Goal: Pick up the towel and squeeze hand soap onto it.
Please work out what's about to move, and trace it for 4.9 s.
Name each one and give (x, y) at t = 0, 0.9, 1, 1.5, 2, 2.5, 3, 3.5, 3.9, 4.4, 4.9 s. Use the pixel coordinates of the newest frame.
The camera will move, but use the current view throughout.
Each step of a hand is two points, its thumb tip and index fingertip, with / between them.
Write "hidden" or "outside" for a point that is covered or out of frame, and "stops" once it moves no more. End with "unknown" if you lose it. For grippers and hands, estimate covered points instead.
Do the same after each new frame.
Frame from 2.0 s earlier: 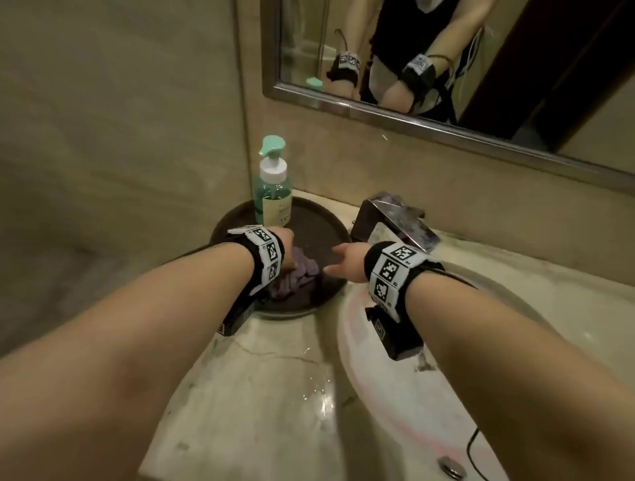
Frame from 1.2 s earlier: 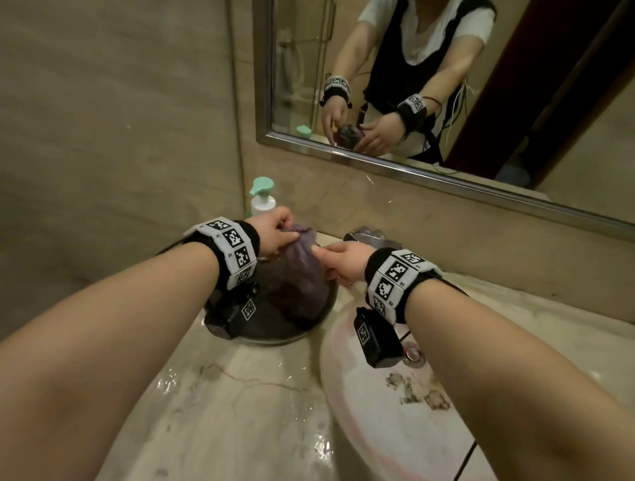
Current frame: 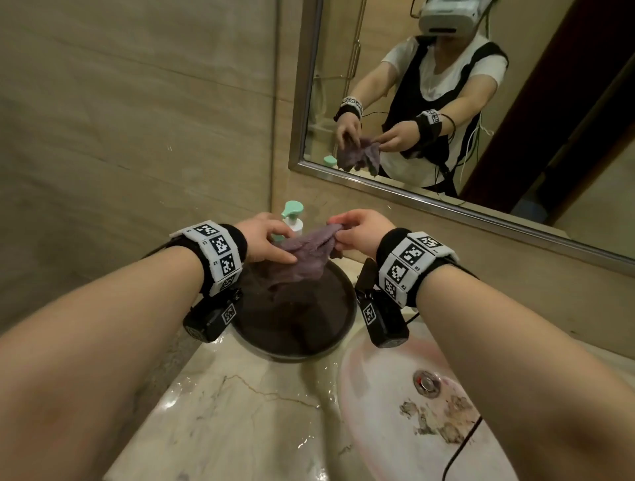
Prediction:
purple and gray towel: (306, 255) (300, 247) (301, 247) (300, 248) (290, 267) (286, 266) (282, 262) (288, 254) (283, 257) (281, 260) (273, 249)
left hand: (298, 256)/(297, 241) (302, 215)/(291, 221) (303, 220)/(290, 222) (280, 224)/(282, 226) (282, 237)/(291, 244) (279, 252)/(289, 246) (262, 263)/(257, 245) (263, 253)/(258, 254) (262, 263)/(262, 241) (271, 241)/(276, 241) (267, 233)/(272, 229)
right hand: (336, 236)/(327, 225) (332, 234)/(334, 239) (334, 233)/(335, 240) (334, 232)/(340, 226) (302, 248)/(300, 249) (306, 236)/(307, 228) (295, 233)/(293, 236) (300, 230)/(297, 234) (296, 229)/(295, 230) (291, 234)/(281, 233) (298, 195)/(303, 196)

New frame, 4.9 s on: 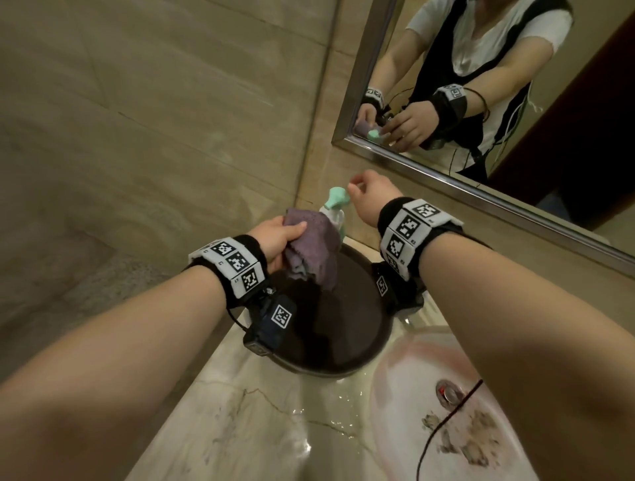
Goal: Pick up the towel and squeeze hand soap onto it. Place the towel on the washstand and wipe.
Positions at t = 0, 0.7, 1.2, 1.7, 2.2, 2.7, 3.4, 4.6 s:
purple and gray towel: (312, 247) (315, 229) (314, 231) (311, 234) (329, 251) (371, 297) (377, 302) (386, 280)
left hand: (305, 226)/(313, 223) (305, 202)/(317, 212) (301, 208)/(310, 205) (297, 212)/(306, 205) (306, 222)/(328, 217) (344, 253)/(369, 267) (354, 264)/(374, 275) (361, 259)/(380, 261)
right hand: (348, 183)/(351, 183) (335, 190)/(333, 181) (332, 195)/(330, 188) (334, 193)/(330, 181) (384, 215)/(365, 227) (395, 274)/(395, 263) (373, 291)/(378, 286) (391, 269)/(401, 265)

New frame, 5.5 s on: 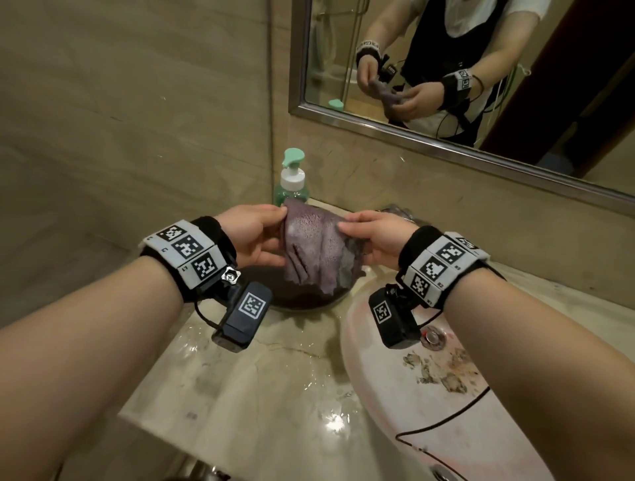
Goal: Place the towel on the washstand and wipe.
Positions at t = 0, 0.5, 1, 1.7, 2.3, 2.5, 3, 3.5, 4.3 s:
purple and gray towel: (317, 246) (282, 291) (223, 283) (232, 315) (212, 343) (208, 350) (193, 372) (190, 414) (241, 333)
left hand: (288, 208)/(303, 215) (245, 270)/(251, 270) (198, 285)/(204, 273) (221, 328)/(223, 290) (200, 358)/(203, 317) (196, 365)/(198, 323) (180, 391)/(183, 343) (178, 445)/(176, 382) (241, 346)/(240, 324)
right hand: (334, 225)/(334, 228) (315, 275)/(304, 269) (251, 298)/(246, 285) (232, 338)/(232, 303) (211, 369)/(208, 330) (208, 377)/(205, 337) (193, 403)/(191, 358) (195, 454)/(187, 402) (241, 339)/(254, 327)

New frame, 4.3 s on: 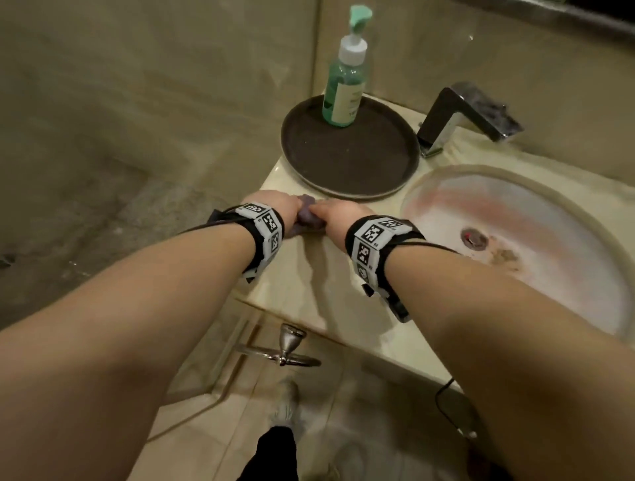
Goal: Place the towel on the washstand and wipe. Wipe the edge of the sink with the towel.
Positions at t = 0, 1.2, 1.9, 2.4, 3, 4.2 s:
purple and gray towel: (308, 214) (292, 288) (285, 192) (266, 229) (279, 310) (599, 208)
left hand: (312, 223)/(305, 208) (290, 303)/(285, 275) (282, 195)/(274, 192) (246, 232)/(256, 220) (263, 312)/(257, 293) (595, 190)/(576, 185)
right hand: (310, 218)/(315, 213) (311, 300)/(298, 281) (290, 193)/(288, 188) (266, 238)/(268, 233) (276, 315)/(276, 303) (626, 213)/(601, 203)

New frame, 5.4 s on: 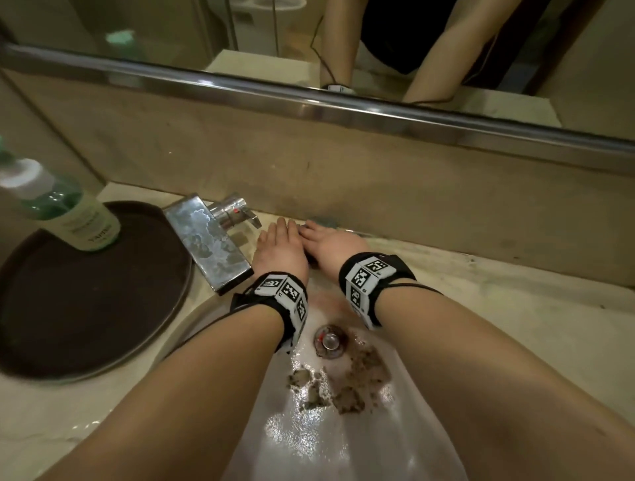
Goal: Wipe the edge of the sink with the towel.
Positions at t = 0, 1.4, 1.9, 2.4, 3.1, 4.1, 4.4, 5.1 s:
purple and gray towel: (311, 242) (310, 236) (332, 242) (358, 246) (362, 249) (431, 262) (443, 264) (487, 275)
left hand: (296, 246)/(287, 214) (295, 253)/(299, 218) (321, 252)/(323, 219) (337, 263)/(350, 224) (340, 264)/(353, 230) (412, 274)/(422, 238) (426, 272)/(433, 239) (468, 277)/(476, 248)
right hand: (307, 250)/(289, 224) (328, 256)/(310, 222) (351, 263)/(331, 228) (371, 259)/(361, 232) (376, 266)/(364, 237) (462, 291)/(431, 247) (472, 291)/(442, 249) (523, 304)/(488, 259)

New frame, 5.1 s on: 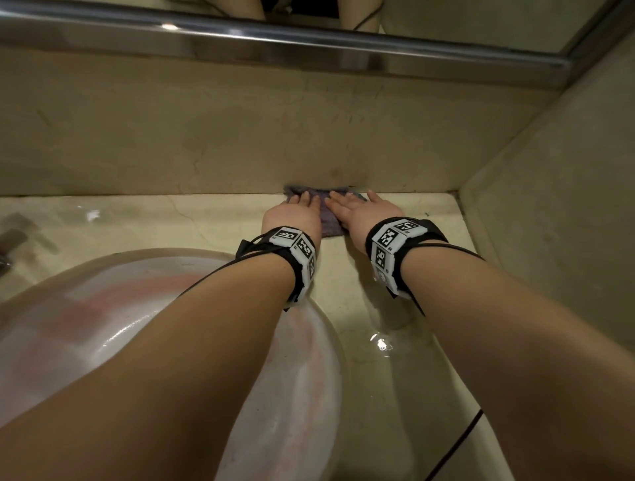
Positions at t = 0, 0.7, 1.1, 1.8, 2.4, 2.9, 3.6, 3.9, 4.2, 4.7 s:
purple and gray towel: (326, 210) (374, 211) (397, 210) (428, 208) (430, 211) (435, 225) (441, 248) (443, 261) (446, 274) (449, 297)
left hand: (307, 217)/(314, 185) (362, 224)/(363, 191) (390, 229)/(388, 192) (423, 218)/(417, 191) (425, 218)/(424, 194) (433, 235)/(429, 209) (430, 267)/(432, 234) (437, 279)/(439, 245) (436, 293)/(441, 259) (437, 315)/(445, 278)
right hand: (359, 229)/(326, 193) (401, 237)/(373, 195) (418, 236)/(398, 194) (438, 232)/(427, 192) (437, 228)/(433, 197) (449, 248)/(439, 212) (462, 282)/(444, 235) (468, 297)/(446, 247) (473, 316)/(448, 261) (475, 337)/(452, 280)

